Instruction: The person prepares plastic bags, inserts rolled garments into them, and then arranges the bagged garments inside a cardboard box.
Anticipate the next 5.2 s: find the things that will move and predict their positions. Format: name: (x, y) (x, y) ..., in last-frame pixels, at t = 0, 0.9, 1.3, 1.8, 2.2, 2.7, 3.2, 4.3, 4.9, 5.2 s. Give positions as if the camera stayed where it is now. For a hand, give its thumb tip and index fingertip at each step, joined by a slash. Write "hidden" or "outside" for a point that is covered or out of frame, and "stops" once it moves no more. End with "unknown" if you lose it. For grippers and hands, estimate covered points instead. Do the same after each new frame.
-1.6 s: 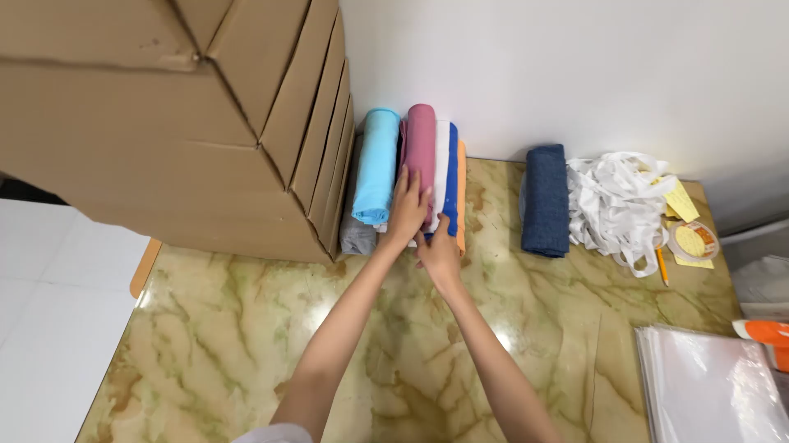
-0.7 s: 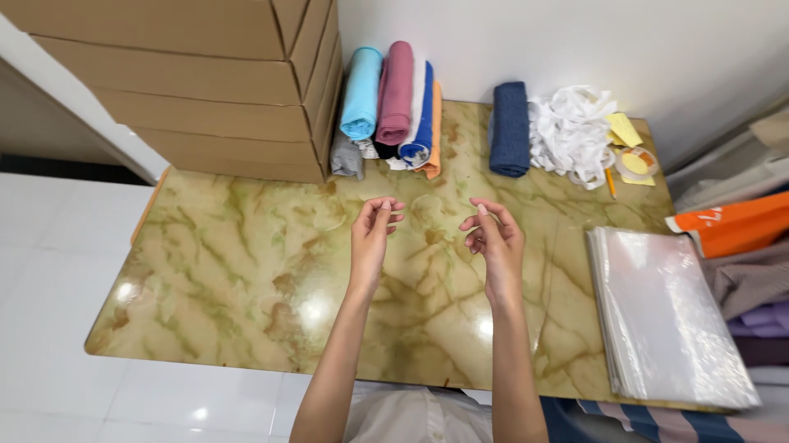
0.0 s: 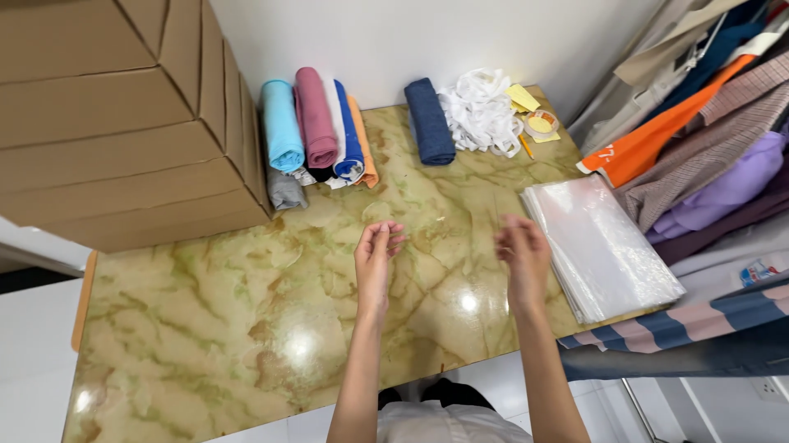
clear plastic zip bag: hidden hidden hidden (610, 244) (609, 244) (606, 243) (585, 223) (377, 280) (368, 273) (371, 273)
left hand: (385, 227)/(394, 225) (568, 220)/(572, 219) (578, 219)/(583, 218) (589, 220)/(592, 219) (599, 229)/(603, 229) (594, 236)/(597, 235) (578, 251)/(565, 248) (338, 287)/(337, 285) (334, 280)/(336, 279) (347, 277)/(347, 279)
right hand: (511, 223)/(506, 218) (585, 256)/(594, 241) (559, 260)/(568, 253) (559, 262)/(572, 256) (559, 266)/(564, 254) (563, 272)/(562, 254) (583, 240)/(578, 227) (405, 270)/(425, 259) (403, 266)/(412, 263) (411, 260)/(414, 260)

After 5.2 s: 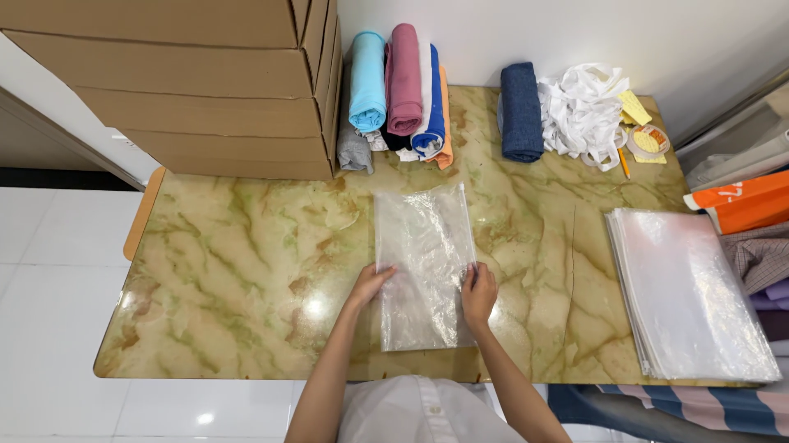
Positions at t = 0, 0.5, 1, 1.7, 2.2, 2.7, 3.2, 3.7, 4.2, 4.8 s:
clear plastic zip bag: (425, 267) (379, 270) (392, 244) (359, 264) (348, 266) (346, 266) stops
left hand: (401, 266)/(399, 267) (403, 250)/(412, 252) (362, 253)/(340, 237) (370, 249)/(355, 233) (404, 239)/(400, 237) (421, 248)/(424, 241) (398, 230)/(406, 223) (397, 232)/(401, 237) (387, 217)/(391, 221) (325, 191)/(329, 200)
right hand: (471, 264)/(473, 265) (418, 257)/(413, 259) (448, 246)/(447, 248) (461, 259)/(462, 256) (423, 255)/(423, 245) (416, 234)/(423, 206) (413, 242)/(407, 233) (389, 239)/(390, 237) (388, 221)/(398, 229) (430, 240)/(447, 246)

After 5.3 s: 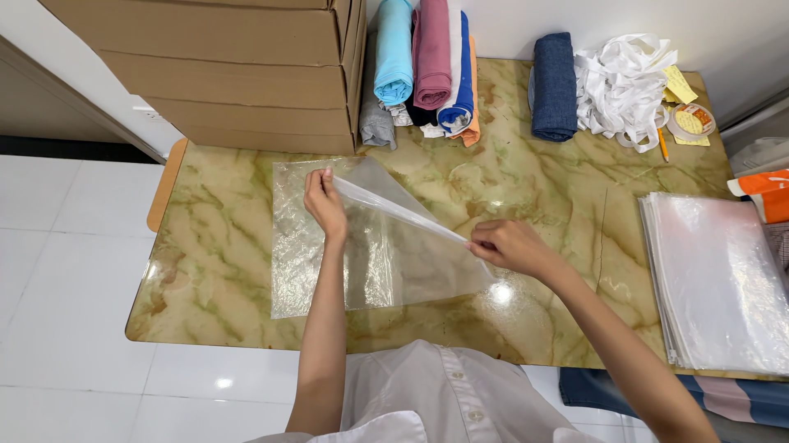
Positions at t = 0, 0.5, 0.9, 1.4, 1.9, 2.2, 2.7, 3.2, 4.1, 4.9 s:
clear plastic zip bag: (374, 236) (377, 236) (398, 220) (395, 229) (395, 231) (387, 230) (387, 228) (386, 228) (373, 225) (358, 215)
left hand: (326, 168)/(330, 176) (317, 171)/(318, 173) (405, 217)/(374, 193) (398, 230)/(380, 203) (399, 231)/(382, 204) (398, 231)/(382, 205) (398, 230)/(382, 205) (399, 229)/(383, 204) (442, 199)/(443, 201) (416, 179)/(411, 186)
right hand: (469, 246)/(490, 252) (494, 250)/(502, 255) (522, 256)/(531, 257) (497, 243)/(506, 231) (491, 248)/(503, 232) (488, 246)/(490, 227) (482, 256)/(486, 217) (479, 255)/(487, 218) (483, 210)/(485, 207) (557, 128)/(565, 139)

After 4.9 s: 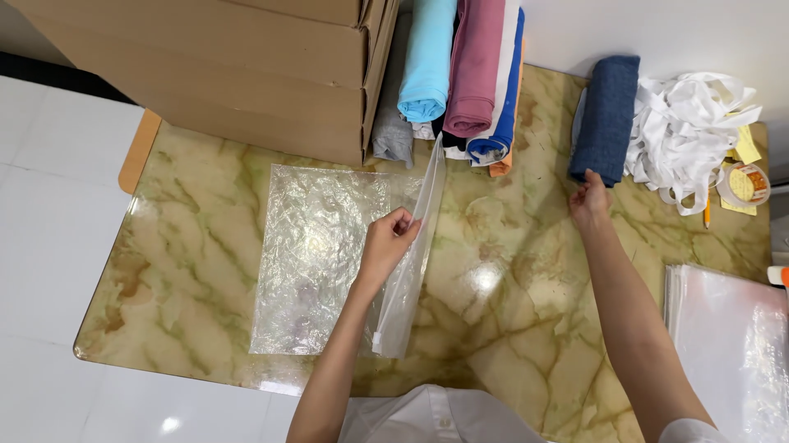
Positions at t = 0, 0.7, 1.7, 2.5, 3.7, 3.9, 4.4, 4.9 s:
clear plastic zip bag: (345, 258) (357, 260) (361, 271) (355, 264) (380, 266) (377, 264) (371, 270) (377, 281)
rolled dark blue denim garment: (604, 121) (537, 241) (543, 311) (506, 342) (555, 349) (549, 341) (549, 361) (503, 312)
left hand: (419, 225)/(412, 233) (452, 256)/(438, 263) (446, 267)/(435, 277) (458, 258)/(447, 261) (483, 288)/(475, 300) (485, 297)/(480, 299) (462, 280)/(463, 298) (498, 298)/(491, 308)
right hand: (586, 166)/(591, 180) (493, 281)/(490, 281) (518, 289)/(548, 281) (505, 310)/(497, 303) (545, 334)/(560, 302) (535, 322)/(556, 288) (537, 343)/(551, 300) (501, 288)/(495, 267)

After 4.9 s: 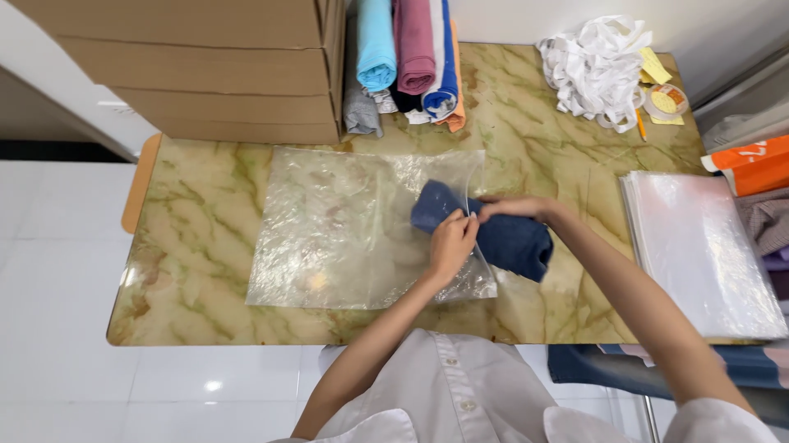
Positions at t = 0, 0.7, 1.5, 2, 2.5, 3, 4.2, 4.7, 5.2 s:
clear plastic zip bag: (370, 228) (367, 215) (362, 220) (365, 221) (364, 219) (375, 217) (374, 221) (375, 214) (374, 210)
rolled dark blue denim garment: (483, 230) (377, 211) (371, 216) (359, 215) (335, 207) (334, 206) (295, 198) stops
left hand: (476, 216)/(473, 231) (483, 218)/(474, 238) (432, 220)/(422, 202) (387, 202)/(393, 196) (393, 178)/(397, 173) (408, 186)/(389, 167) (370, 211)/(355, 194) (373, 250)/(361, 228) (423, 274)/(413, 246)
right hand: (479, 216)/(473, 208) (426, 212)/(421, 192) (479, 199)/(475, 210) (449, 225)/(451, 231) (459, 220)/(456, 226) (464, 220)/(461, 228) (465, 223)/(472, 220) (471, 234)/(470, 236) (464, 275)/(468, 283)

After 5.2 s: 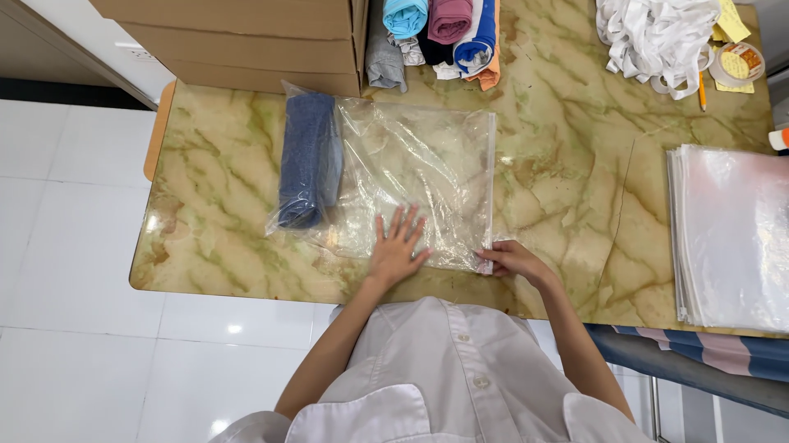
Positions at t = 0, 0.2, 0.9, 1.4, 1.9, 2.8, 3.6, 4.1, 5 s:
clear plastic zip bag: (388, 178) (383, 177) (385, 175) (381, 174) (377, 175) (387, 172) (382, 197) (369, 202) (493, 155)
rolled dark blue denim garment: (307, 160) (307, 160) (307, 160) (307, 160) (307, 160) (307, 160) (307, 160) (302, 174) (478, 133)
left hand: (435, 249)/(426, 218) (455, 256)/(453, 237) (463, 229)/(468, 244) (465, 221)/(473, 236) (463, 224)/(464, 238) (391, 248)/(416, 276) (340, 257)/(333, 257) (323, 253)/(330, 253) (391, 55)/(393, 89)
right hand: (478, 251)/(481, 260) (478, 245)/(478, 255) (468, 227)/(469, 242) (464, 206)/(465, 223) (459, 201)/(458, 219) (509, 112)/(500, 130) (405, 127)/(405, 112) (397, 124)/(401, 131) (632, 115)/(620, 125)

